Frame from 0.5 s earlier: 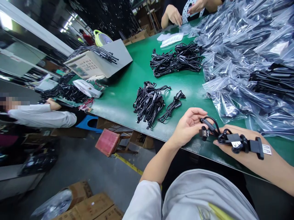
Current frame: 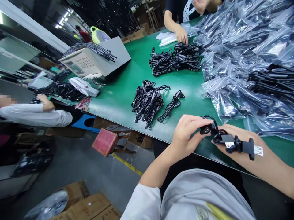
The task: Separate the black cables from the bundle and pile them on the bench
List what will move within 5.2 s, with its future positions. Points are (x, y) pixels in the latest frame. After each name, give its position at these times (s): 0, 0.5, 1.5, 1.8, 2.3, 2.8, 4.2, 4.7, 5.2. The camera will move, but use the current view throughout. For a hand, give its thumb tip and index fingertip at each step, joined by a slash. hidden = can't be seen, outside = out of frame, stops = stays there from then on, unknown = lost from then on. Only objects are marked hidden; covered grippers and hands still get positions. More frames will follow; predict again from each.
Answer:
bunch of black cables: (237, 144) (237, 140) (250, 121) (254, 120) (253, 121) (247, 123) hidden (231, 138) (236, 131)
coiled black cable: (212, 128) (213, 128) (235, 124) (238, 124) (237, 125) (234, 125) hidden hidden hidden
coiled black cable: (169, 108) (169, 108) (169, 108) (169, 108) (169, 108) (169, 108) (211, 123) (209, 125) (219, 131)
left hand: (210, 134)/(211, 123) (214, 129)/(216, 118) (239, 162)/(228, 141) (227, 138)/(222, 137) (222, 134)/(218, 136) (228, 141)/(222, 139) (218, 116)/(205, 109) (216, 121)/(206, 110) (227, 125)/(225, 113)
right hand: (216, 142)/(217, 143) (213, 143)/(214, 141) (229, 113)/(232, 113) (232, 113)/(237, 112) (232, 113)/(235, 114) (228, 117)/(229, 112) unknown

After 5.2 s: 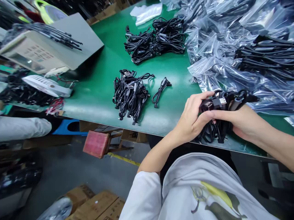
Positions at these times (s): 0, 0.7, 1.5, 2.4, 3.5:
bunch of black cables: (225, 113) (244, 101) (241, 101) (225, 107) (219, 106)
coiled black cable: (209, 115) (222, 102) (221, 103) (215, 110) (210, 108)
coiled black cable: (161, 91) (161, 91) (161, 91) (166, 87) (175, 111)
left hand: (216, 108)/(214, 95) (213, 127)/(210, 125) (210, 123)/(207, 125) (165, 93)/(164, 90) (189, 111)/(191, 105)
right hand: (205, 112)/(208, 105) (223, 90)/(230, 92) (223, 91)/(228, 94) (222, 98)/(228, 87) (220, 94)/(222, 92)

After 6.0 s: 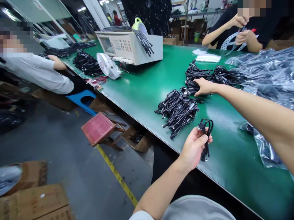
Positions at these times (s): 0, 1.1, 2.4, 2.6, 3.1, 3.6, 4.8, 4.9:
coiled black cable: (205, 137) (241, 163) (246, 174) (259, 164) (283, 155) (282, 156) (266, 174) (266, 176)
left hand: (210, 135)/(206, 130) (244, 155)/(232, 146) (239, 153)/(232, 148) (243, 161)/(230, 148) (250, 169)/(242, 164) (250, 170)/(242, 164) (241, 153)/(232, 147) (233, 146)/(223, 140)
right hand: (195, 95)/(194, 81) (237, 168)/(228, 167) (239, 167)/(228, 170) (256, 160)/(247, 165) (278, 151)/(272, 158) (280, 153)/(273, 160) (245, 170)/(232, 169) (249, 172)/(235, 176)

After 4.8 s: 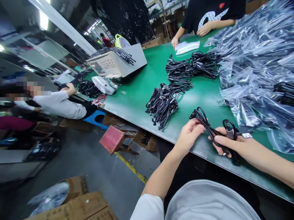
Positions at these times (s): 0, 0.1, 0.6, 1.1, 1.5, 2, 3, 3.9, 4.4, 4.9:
coiled black cable: (232, 137) (231, 139) (227, 136) (224, 138) (224, 140) (227, 137) (254, 126) (240, 129) (237, 139) (233, 140)
coiled black cable: (210, 130) (210, 132) (205, 133) (205, 135) (204, 136) (208, 140) (232, 122) (236, 132) (223, 138) (222, 139)
coiled black cable: hidden hidden hidden hidden hidden hidden hidden (162, 114) (207, 128) (208, 140)
left hand: (206, 125)/(206, 123) (197, 121)/(197, 119) (200, 128)/(192, 122) (199, 128)/(191, 124) (199, 134)/(190, 124) (202, 131)/(198, 125) (229, 159)/(219, 152) (170, 117)/(169, 113) (215, 132)/(206, 130) (203, 128)/(201, 119)
right hand: (212, 138)/(210, 142) (214, 139)/(211, 147) (212, 136)/(209, 147) (210, 139)/(212, 150) (208, 140)/(211, 151) (208, 136)/(205, 142) (231, 121)/(221, 123) (224, 125)/(221, 125) (210, 138)/(211, 137) (211, 138)/(209, 136)

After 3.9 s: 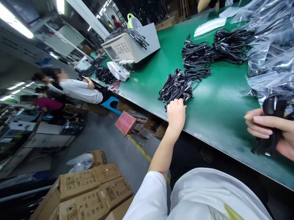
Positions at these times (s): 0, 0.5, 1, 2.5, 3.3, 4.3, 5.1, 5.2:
coiled black cable: (273, 122) (264, 134) (259, 134) (262, 131) (282, 116) (288, 118) (254, 112) (247, 93)
coiled black cable: (266, 125) (245, 131) (245, 132) (248, 130) (270, 120) (273, 124) (247, 115) (240, 96)
coiled black cable: (176, 102) (228, 119) (228, 131) (227, 137) (245, 121) (251, 120) (241, 115) (234, 98)
left hand: (184, 106)/(183, 102) (239, 124)/(226, 121) (225, 119)/(221, 109) (231, 126)/(230, 120) (233, 130)/(233, 124) (230, 130)/(229, 130) (240, 141)/(244, 134) (217, 124)/(220, 114)
right hand: (251, 117)/(246, 117) (230, 130)/(229, 130) (232, 130)/(227, 128) (229, 132)/(237, 134) (254, 109)/(252, 112) (259, 104)/(268, 110) (234, 110)/(235, 109) (223, 93)/(225, 95)

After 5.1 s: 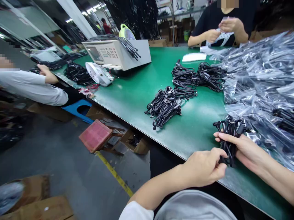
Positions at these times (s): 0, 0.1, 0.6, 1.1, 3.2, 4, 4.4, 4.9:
coiled black cable: (233, 137) (228, 120) (182, 78) hidden hidden hidden hidden hidden
coiled black cable: (228, 139) (223, 122) hidden hidden hidden hidden hidden hidden
coiled black cable: (223, 139) (217, 122) hidden hidden hidden hidden hidden hidden
coiled black cable: hidden hidden hidden hidden (209, 140) (211, 147) (210, 141) (214, 142)
left hand: (224, 165)/(227, 158) (204, 146)/(206, 136) (171, 125)/(170, 115) (173, 124)/(172, 116) (217, 143)/(207, 136) (208, 140)/(206, 139) (207, 139)/(201, 130) (203, 138)/(204, 129)
right hand: (218, 134)/(218, 133) (209, 118)/(210, 118) (176, 81)/(183, 71) (179, 88)/(178, 79) (210, 153)/(217, 161) (209, 151)/(207, 159) (213, 150)/(209, 142) (214, 150)/(215, 141)

